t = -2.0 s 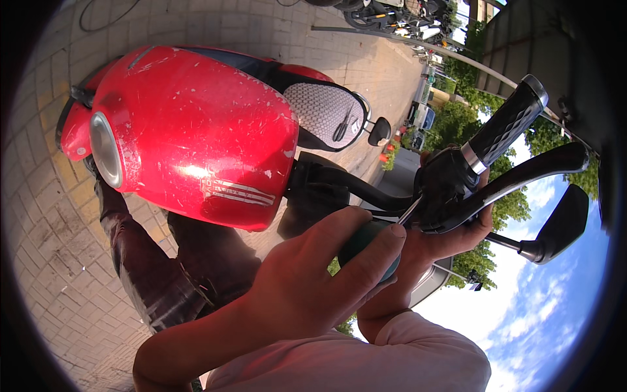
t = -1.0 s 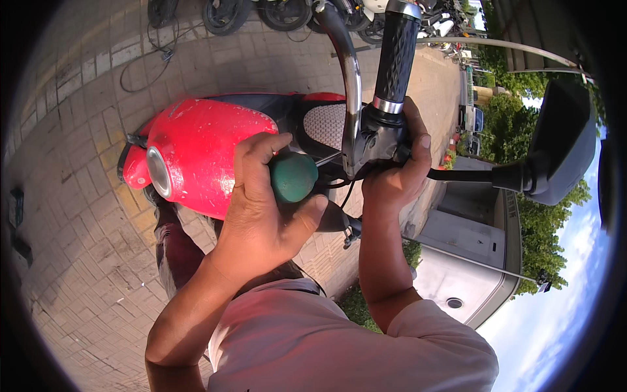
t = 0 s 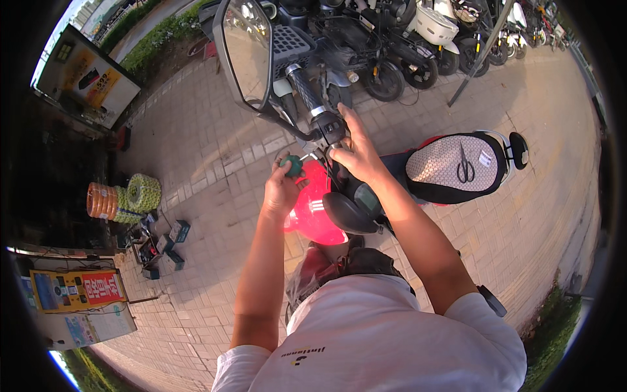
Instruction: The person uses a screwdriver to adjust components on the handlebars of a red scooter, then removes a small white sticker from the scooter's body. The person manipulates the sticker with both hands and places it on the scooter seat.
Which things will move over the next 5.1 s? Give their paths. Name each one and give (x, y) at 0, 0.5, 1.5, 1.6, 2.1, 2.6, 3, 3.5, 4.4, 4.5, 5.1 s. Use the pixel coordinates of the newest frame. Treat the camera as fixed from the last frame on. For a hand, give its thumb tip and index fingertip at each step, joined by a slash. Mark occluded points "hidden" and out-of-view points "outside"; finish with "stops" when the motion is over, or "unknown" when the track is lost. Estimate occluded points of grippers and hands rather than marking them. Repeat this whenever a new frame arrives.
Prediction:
screwdriver with round green handle: (293, 166) (297, 162) (347, 224) (405, 233) (502, 198) (476, 160) stops
small red and white sticker packet: (485, 160) (485, 160) (485, 160) (485, 160) (485, 160) (485, 160) (481, 157) (501, 156) (478, 378) (473, 386) (501, 366)
left hand: (279, 153)/(293, 154) (289, 147)/(296, 151) (332, 207)/(337, 189) (393, 217)/(376, 191) (431, 227)/(424, 214) (420, 230)/(413, 220) (420, 231)/(413, 222) (443, 220)/(435, 214) (460, 357)/(463, 352) (454, 363)/(459, 360) (479, 353)/(482, 351)
right hand: (333, 152)/(338, 111) (325, 134)/(339, 106) (366, 218)/(361, 205) (395, 215)/(384, 207) (490, 184)/(486, 187) (461, 164)/(468, 157) (475, 158)/(479, 158) (496, 161)/(496, 160) (476, 350)/(472, 350) (473, 358)/(469, 359) (492, 341)/(490, 343)

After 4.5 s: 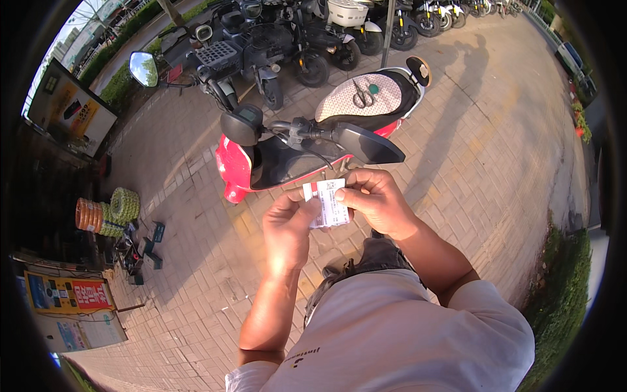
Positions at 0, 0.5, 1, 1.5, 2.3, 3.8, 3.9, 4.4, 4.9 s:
small red and white sticker packet: (326, 203) (386, 184) (374, 222) (355, 250) (394, 246) (382, 248) (384, 248) (387, 244) (376, 241)
left hand: (313, 199)/(315, 192) (355, 191)/(356, 187) (345, 227)/(345, 210) (339, 244)/(337, 231) (359, 238)/(369, 233) (357, 241)/(359, 234) (359, 241)/(361, 236) (370, 238)/(368, 237) (351, 235)/(350, 230)
right hand: (339, 192)/(341, 199) (374, 179)/(372, 181) (377, 210)/(367, 215) (363, 236)/(351, 230) (387, 228)/(381, 229) (380, 235)/(374, 229) (381, 235)/(377, 230) (375, 236)/(376, 233) (379, 229)/(363, 224)

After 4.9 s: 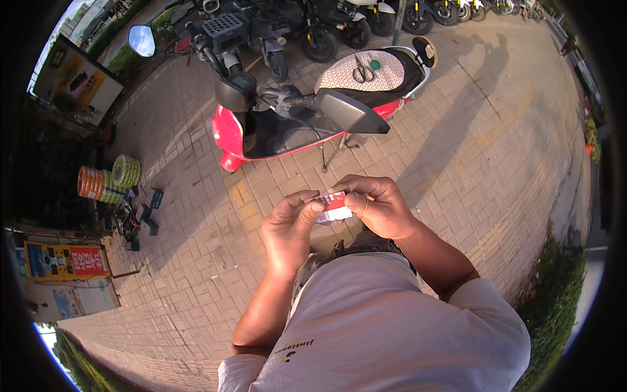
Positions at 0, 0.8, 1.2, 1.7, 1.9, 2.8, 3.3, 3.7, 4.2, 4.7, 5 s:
small red and white sticker packet: (332, 207) (340, 205) (342, 205) (346, 207) (345, 208) (330, 206) (334, 210) (332, 211) (339, 214) (342, 212) (332, 206)
left hand: (316, 202)/(318, 197) (330, 210)/(321, 194) (329, 209)/(326, 201) (329, 212)/(329, 207) (327, 213)/(328, 210) (323, 210)/(323, 208) (323, 212)/(323, 208) (322, 213)/(323, 208) (332, 219)/(329, 217) (331, 217)/(329, 208) (322, 209)/(323, 204)
right hand: (347, 199)/(331, 192) (363, 197)/(344, 194) (356, 199)/(350, 197) (357, 202)/(354, 200) (356, 203)/(354, 201) (329, 206)/(334, 198) (328, 210)/(337, 200) (330, 207)/(339, 200) (337, 209)/(341, 206) (344, 201)/(344, 201) (342, 194)/(339, 197)

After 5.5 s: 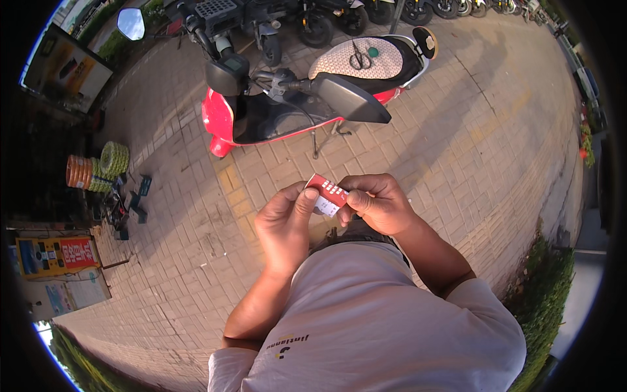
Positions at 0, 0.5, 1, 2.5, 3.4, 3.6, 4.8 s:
small red and white sticker packet: (327, 195) (327, 195) (327, 187) (338, 173) (328, 192) (323, 194) (305, 208)
left hand: (312, 192)/(313, 185) (312, 191)/(322, 191) (316, 196)/(313, 190) (325, 171)/(330, 179) (331, 199)/(330, 180) (329, 204)/(329, 187) (296, 205)/(299, 203)
right hand: (348, 191)/(338, 202) (343, 194)/(346, 195) (341, 174)/(330, 175) (342, 167)/(347, 167) (338, 182)/(339, 178) (328, 206)/(330, 186) (313, 205)/(317, 201)

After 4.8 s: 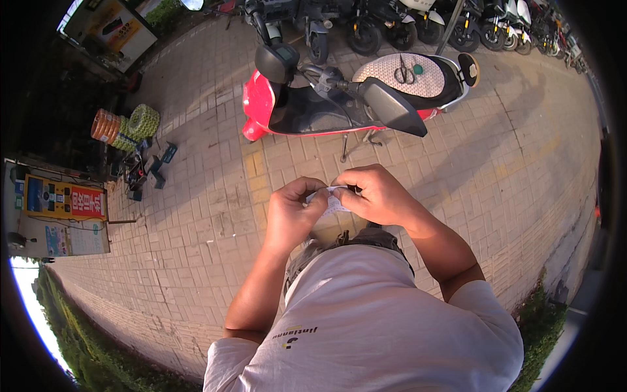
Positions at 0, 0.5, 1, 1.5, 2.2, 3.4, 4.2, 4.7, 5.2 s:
small red and white sticker packet: (331, 198) (331, 193) (328, 187) (330, 185) (332, 190) (324, 188) (323, 183) (327, 183) (319, 178)
left hand: (323, 194)/(326, 192) (328, 193)/(326, 189) (328, 188)/(327, 184) (328, 186)/(327, 183) (331, 192)/(330, 185) (330, 191)/(327, 186) (331, 187)/(330, 184) stops
right hand: (340, 196)/(344, 194) (339, 194)/(339, 189) (340, 188)/(345, 185) (338, 189)/(344, 185) (339, 191)/(344, 187) (340, 195)/(347, 192) (341, 188)/(347, 185) stops

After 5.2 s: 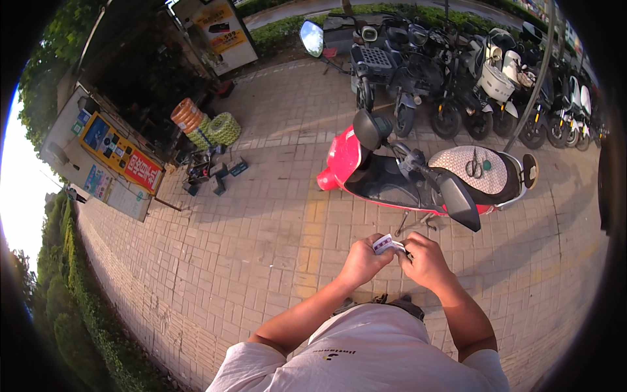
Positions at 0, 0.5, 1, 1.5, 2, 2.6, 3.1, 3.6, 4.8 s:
small red and white sticker packet: (385, 244) (382, 240) (376, 244) (440, 271) (494, 188) (411, 273) (444, 263) (380, 255) (352, 257)
torn piece of sticker packet: hidden hidden (406, 252) (455, 270) (499, 183) (502, 164) (502, 164) (502, 164) hidden
left hand: (391, 251)/(388, 249) (392, 249)/(389, 244) (373, 235)/(381, 236) (384, 247)/(385, 247) (361, 298)/(361, 299) (413, 272)/(408, 267) (448, 259)/(443, 265) (376, 255)/(382, 254) (347, 256)/(351, 250)
right hand: (400, 254)/(406, 253) (399, 252)/(403, 249) (391, 260)/(389, 258) (438, 273)/(436, 275) (493, 192)/(491, 192) (415, 279)/(413, 283) (444, 268)/(438, 269) (384, 260)/(381, 261) (363, 267)/(357, 259)

